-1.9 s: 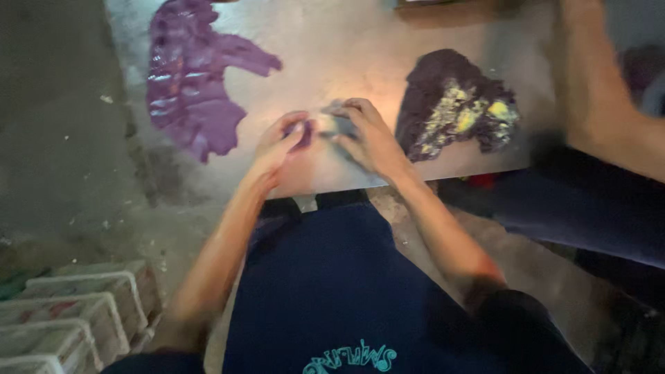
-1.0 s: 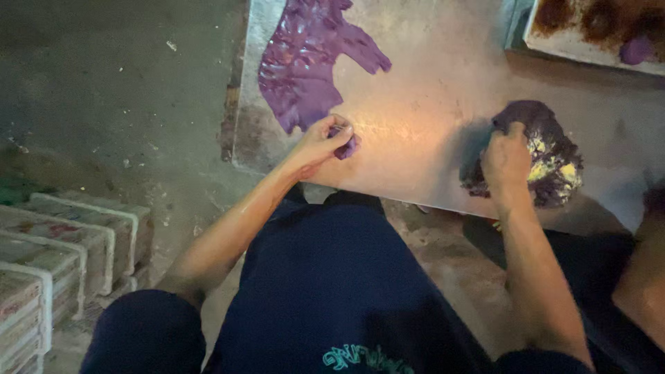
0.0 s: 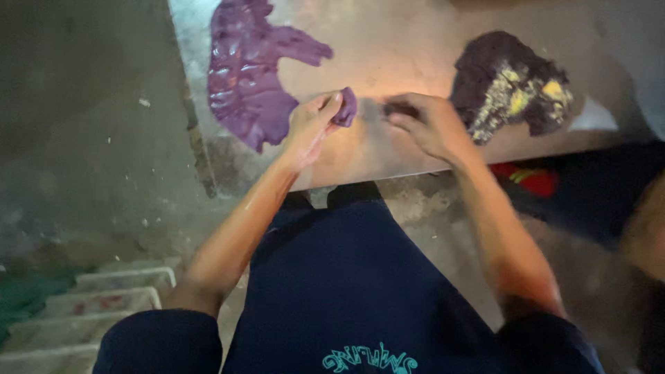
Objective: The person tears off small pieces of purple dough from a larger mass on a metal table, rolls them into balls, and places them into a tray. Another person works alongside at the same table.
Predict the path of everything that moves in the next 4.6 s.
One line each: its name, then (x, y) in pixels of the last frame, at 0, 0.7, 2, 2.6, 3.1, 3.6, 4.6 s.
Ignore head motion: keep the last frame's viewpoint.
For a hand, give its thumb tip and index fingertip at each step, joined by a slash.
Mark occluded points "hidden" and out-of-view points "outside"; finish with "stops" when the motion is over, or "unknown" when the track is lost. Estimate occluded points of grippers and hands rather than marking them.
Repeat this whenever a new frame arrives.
small purple dough ball: (344, 107) (368, 122) (366, 116) (381, 124) hidden hidden hidden
left hand: (338, 99)/(348, 96) (363, 125)/(365, 108) (360, 120)/(353, 92) (378, 134)/(382, 101) (227, 144)/(215, 124) (225, 149)/(227, 135) (306, 120)/(308, 112)
right hand: (399, 119)/(398, 97) (371, 126)/(371, 109) (373, 119)/(374, 114) (387, 105)/(400, 66) (353, 118)/(347, 105) (373, 96)/(376, 83) outside

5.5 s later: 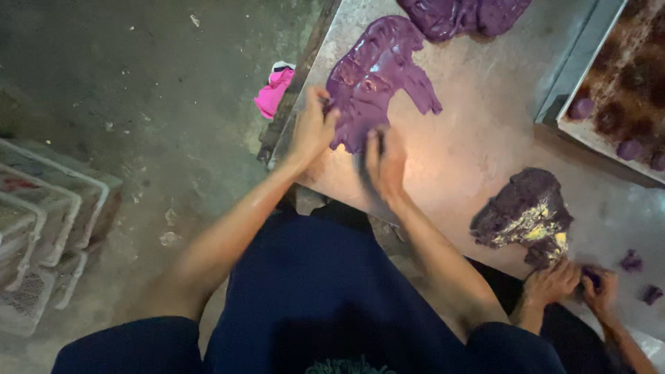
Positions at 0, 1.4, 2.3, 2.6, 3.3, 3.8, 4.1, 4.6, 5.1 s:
small purple dough ball: hidden hidden (471, 335) (480, 290) (449, 199) (460, 206) (421, 165) (358, 160) (399, 182)
left hand: (338, 113)/(325, 95) (356, 97)/(362, 82) (406, 162)/(424, 152) (445, 194)/(447, 199) (443, 178)/(448, 179) (456, 200)/(463, 191) (422, 165)/(425, 149) (359, 165)/(362, 143) (407, 179)/(410, 170)
right hand: (372, 135)/(373, 132) (337, 125)/(339, 136) (454, 328)/(449, 323) (488, 311)/(476, 301) (453, 215)/(466, 207) (470, 212)/(481, 200) (435, 206)/(446, 189) (524, 179)/(532, 162) (512, 191)/(538, 189)

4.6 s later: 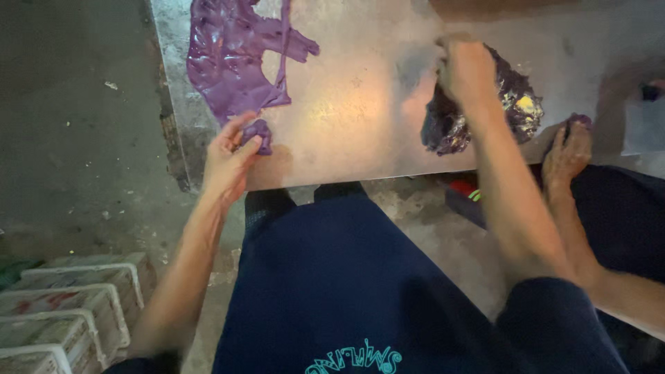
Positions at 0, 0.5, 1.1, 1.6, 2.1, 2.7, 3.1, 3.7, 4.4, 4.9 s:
small purple dough ball: (258, 136) (304, 136) (307, 119) (376, 91) (375, 101) (359, 131) (357, 123) (365, 116) (337, 86) hidden
left hand: (259, 141)/(253, 118) (311, 129)/(312, 117) (306, 87)/(310, 115) (369, 86)/(382, 75) (370, 104)/(375, 83) (352, 128)/(356, 115) (347, 141)/(349, 99) (363, 122)/(371, 105) (206, 142)/(180, 109) (164, 146)/(136, 118)
right hand: (438, 59)/(436, 37) (443, 77)/(469, 59) (479, 62)/(479, 58) (382, 101)/(386, 89) (389, 106)/(391, 89) (356, 146)/(361, 120) (362, 135)/(357, 122) (385, 127)/(384, 117) (346, 100)/(351, 88) (352, 119)/(350, 103)

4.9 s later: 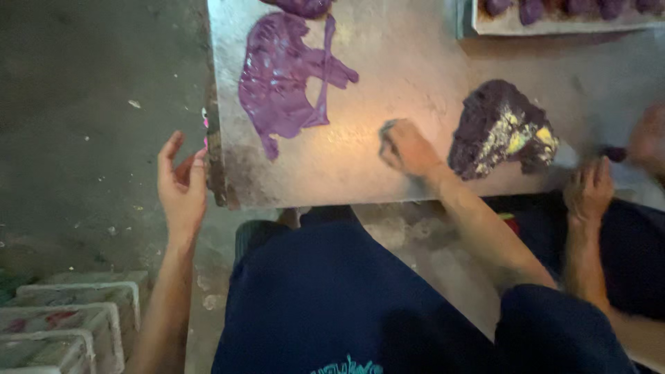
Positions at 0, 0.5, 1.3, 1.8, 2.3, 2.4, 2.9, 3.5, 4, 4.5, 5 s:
small purple dough ball: hidden hidden (409, 120) outside outside outside outside hidden hidden hidden hidden
small purple dough ball: hidden hidden hidden hidden hidden hidden hidden hidden hidden (382, 230) (387, 148)
left hand: (199, 162)/(177, 134) (208, 159)/(193, 135) (190, 155)/(189, 138) (216, 141)/(213, 125) (246, 183)/(241, 169) (238, 182)/(231, 171) (248, 133)/(241, 114) (264, 121)/(260, 117) (249, 99)/(249, 88) (287, 69)/(279, 53) (370, 119)/(400, 133)
right hand: (375, 145)/(374, 130) (390, 115)/(394, 109) (404, 59)/(420, 34) outside outside outside (330, 33)/(330, 25) (284, 124)/(276, 124) (274, 98)/(270, 105) (374, 226)/(375, 221) (397, 166)/(399, 150)

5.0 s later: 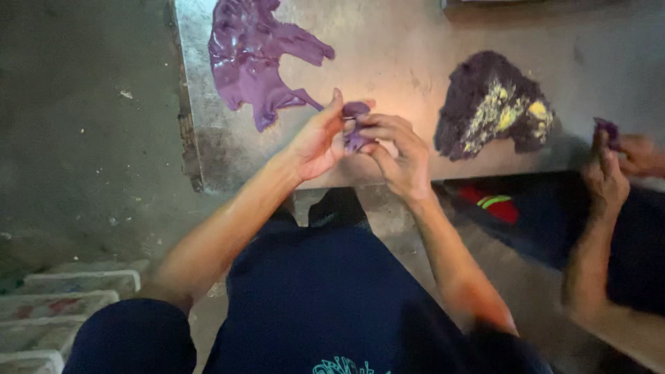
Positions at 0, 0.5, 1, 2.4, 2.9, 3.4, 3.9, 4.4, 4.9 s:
small purple dough ball: (356, 127) (372, 125) (343, 116) (390, 86) (387, 114) (385, 144) (385, 135) (391, 130) (387, 122)
left hand: (337, 96)/(371, 111) (367, 120)/(372, 112) (345, 112)/(349, 101) (381, 82)/(390, 72) (381, 120)/(386, 103) (382, 143)/(389, 127) (380, 142)/(383, 126) (382, 139)/(388, 120) (381, 119)/(389, 100)
right hand: (368, 147)/(368, 129) (399, 125)/(403, 92) (468, 80)/(468, 82) (391, 93)/(401, 75) (396, 125)/(400, 111) (389, 143)/(395, 133) (390, 137)/(389, 128) (398, 139)/(396, 127) (396, 134)/(399, 114)

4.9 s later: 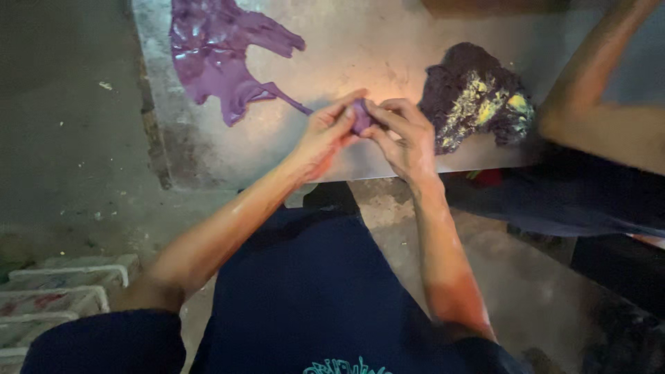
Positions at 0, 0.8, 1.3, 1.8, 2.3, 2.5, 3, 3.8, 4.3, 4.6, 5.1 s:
small purple dough ball: (359, 116) (363, 107) (359, 98) (379, 86) (374, 90) (373, 88) (370, 82) hidden hidden hidden hidden
left hand: (352, 113)/(362, 93) (236, 147)/(239, 123) (175, 154)/(178, 142) (162, 150)/(169, 138) (191, 140)/(197, 126) (202, 142)/(208, 129) (182, 146)/(189, 136) (220, 131)/(224, 120) (202, 182)/(204, 170) (221, 167)/(222, 154) (204, 83)/(184, 79)
right hand: (368, 129)/(369, 108) (347, 110)/(349, 92) (359, 93)/(361, 79) outside (359, 53)/(358, 29) (354, 74)/(350, 44) (378, 19)/(378, 2) unknown

